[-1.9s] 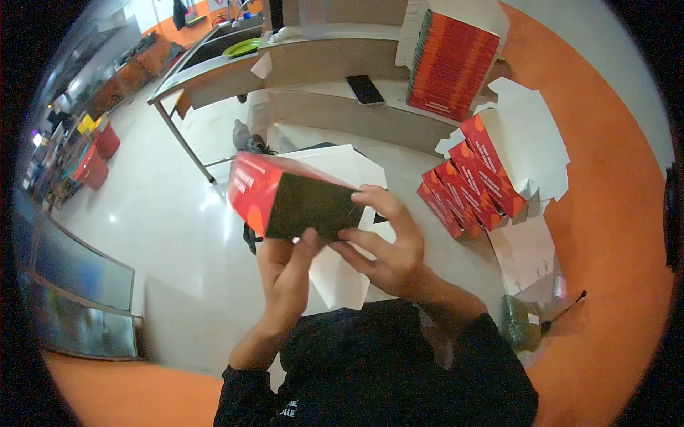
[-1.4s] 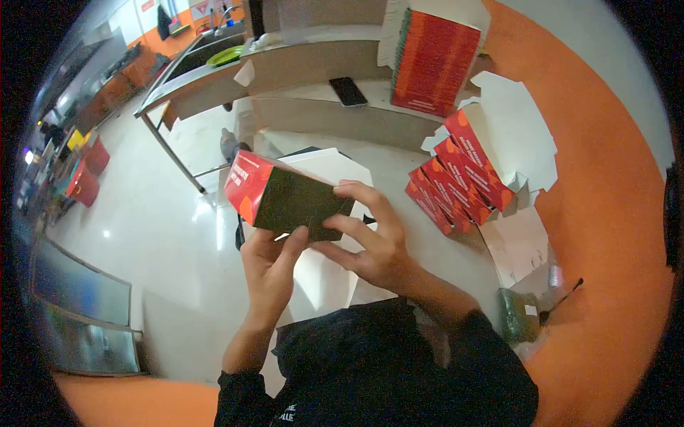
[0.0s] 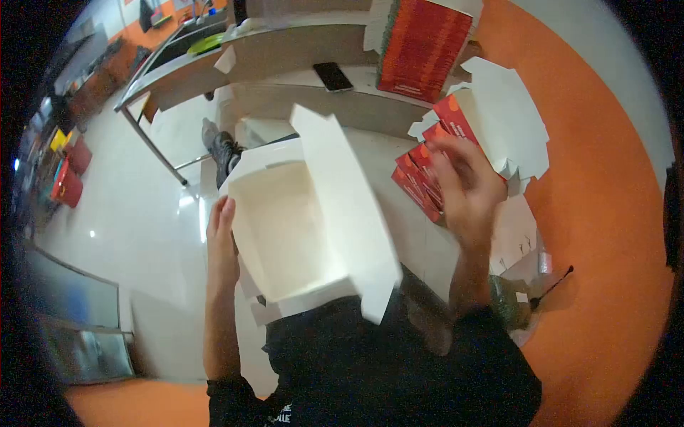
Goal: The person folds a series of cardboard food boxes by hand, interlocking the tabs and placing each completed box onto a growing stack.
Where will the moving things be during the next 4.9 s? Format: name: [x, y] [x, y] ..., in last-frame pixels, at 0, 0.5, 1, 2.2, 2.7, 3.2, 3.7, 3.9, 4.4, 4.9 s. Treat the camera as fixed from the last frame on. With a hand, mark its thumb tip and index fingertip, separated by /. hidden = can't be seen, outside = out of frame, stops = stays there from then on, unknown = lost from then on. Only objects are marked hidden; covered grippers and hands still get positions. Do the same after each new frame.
red and green cardboard food box: [305, 224] [377, 144] [515, 116] [491, 130] stops
red and green cardboard food box: [262, 160] [262, 160] [262, 160] [296, 226] [296, 227] [296, 228] [297, 227] [296, 228] [297, 224] [303, 204]
left hand: [228, 201]/[229, 192] [276, 221]/[266, 182] outside [250, 287]/[238, 275] [266, 290]/[231, 267] [292, 291]/[267, 267] [300, 275]/[286, 263] [321, 282]/[308, 269] [332, 263]/[317, 242] [316, 241]/[310, 232]
right hand: [431, 160]/[435, 140] [422, 198]/[428, 190] [526, 148]/[529, 143] [370, 241]/[376, 220] [363, 246]/[376, 223] [354, 242]/[356, 232] [323, 258]/[336, 242] [331, 253]/[340, 236] [333, 253]/[345, 235] [330, 257]/[330, 229]

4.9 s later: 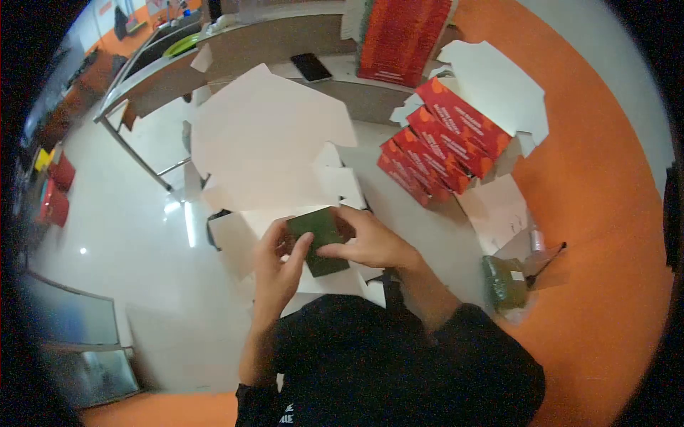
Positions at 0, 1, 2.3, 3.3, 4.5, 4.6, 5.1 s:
red and green cardboard food box: [289, 197] [241, 173] [271, 205] [233, 172] [252, 220] [245, 215] [224, 185]
left hand: [305, 235]/[298, 225] [284, 198]/[274, 184] [280, 236]/[274, 224] [252, 251]/[250, 240] [259, 253]/[256, 227] [237, 225]/[233, 206] [202, 196]/[190, 202]
right hand: [321, 249]/[319, 221] [311, 239]/[314, 205] [311, 234]/[297, 211] [350, 166]/[335, 120] [285, 227]/[263, 215] [275, 227]/[260, 206] [263, 244]/[262, 214]

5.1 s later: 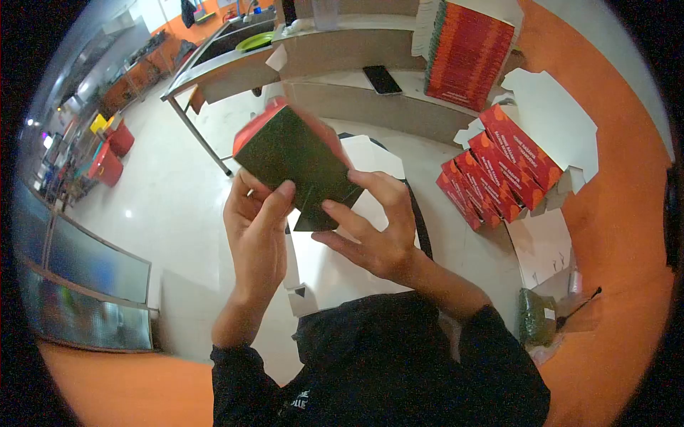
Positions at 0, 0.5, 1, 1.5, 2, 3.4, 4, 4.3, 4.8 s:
red and green cardboard food box: [297, 176] [300, 195] [380, 250] [414, 227] [420, 110] [537, 129] stops
flat cardboard box blank with green flaps: [342, 262] [342, 262] [342, 262] [342, 262] [342, 262] [345, 221] [348, 222] [359, 213] [376, 187]
pile of flat white box blanks: hidden hidden hidden hidden hidden hidden [298, 256] [292, 255] [326, 259]
left hand: [280, 181]/[268, 184] [318, 219]/[298, 181] [310, 257]/[271, 174] [283, 234]/[301, 221] [300, 194]/[323, 174] [287, 269]/[285, 270] [287, 267]/[283, 263] [280, 262]/[272, 256] [302, 309]/[280, 275]
right hand: [325, 234]/[332, 206] [344, 229]/[343, 195] [400, 226]/[379, 187] [434, 327]/[426, 295] [462, 198]/[459, 180] [414, 241]/[419, 231] [422, 235]/[425, 229] [427, 233]/[427, 228] [435, 217]/[434, 216]

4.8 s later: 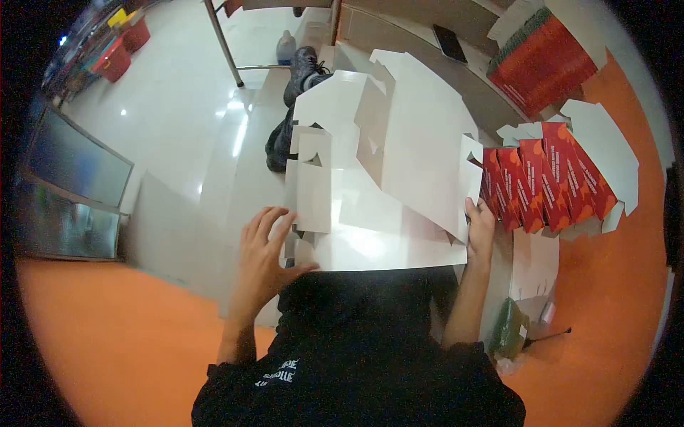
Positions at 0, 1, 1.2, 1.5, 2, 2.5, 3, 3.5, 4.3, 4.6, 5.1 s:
red and green cardboard food box: [558, 175] [558, 175] [558, 175] [547, 174] [544, 162] [543, 142] [538, 127] [554, 137] stops
red and green cardboard food box: [593, 165] [593, 165] [593, 165] [587, 163] [581, 153] [572, 131] [566, 116] [573, 118] stops
flat cardboard box blank with green flaps: [419, 144] [377, 167] [378, 171] [375, 175] [373, 179] [379, 186] [383, 188] [395, 187] [422, 154] [408, 163] [397, 171]
pile of flat white box blanks: [347, 203] [394, 191] hidden hidden hidden hidden hidden hidden [505, 256] stops
stack of folded red food boxes: [529, 186] [529, 186] [529, 186] [527, 183] [527, 174] [520, 159] [516, 143] [531, 150] stops
left hand: [306, 255]/[296, 209] [295, 212]/[276, 196] [302, 204]/[288, 187] [295, 209]/[286, 195] [296, 219]/[286, 205] [304, 227]/[293, 215] [306, 228]/[299, 219] [301, 220]/[297, 218] [308, 211]/[301, 204] [321, 216]/[316, 215] [403, 218]/[400, 198]
right hand: [467, 198]/[464, 196] [435, 211]/[437, 202] [462, 215]/[462, 213] [490, 231]/[508, 235] [493, 212]/[514, 208] [495, 196]/[512, 184] [498, 177]/[515, 179] [439, 225]/[446, 215] [472, 231]/[469, 221] [446, 228]/[440, 222] [407, 218]/[424, 203]

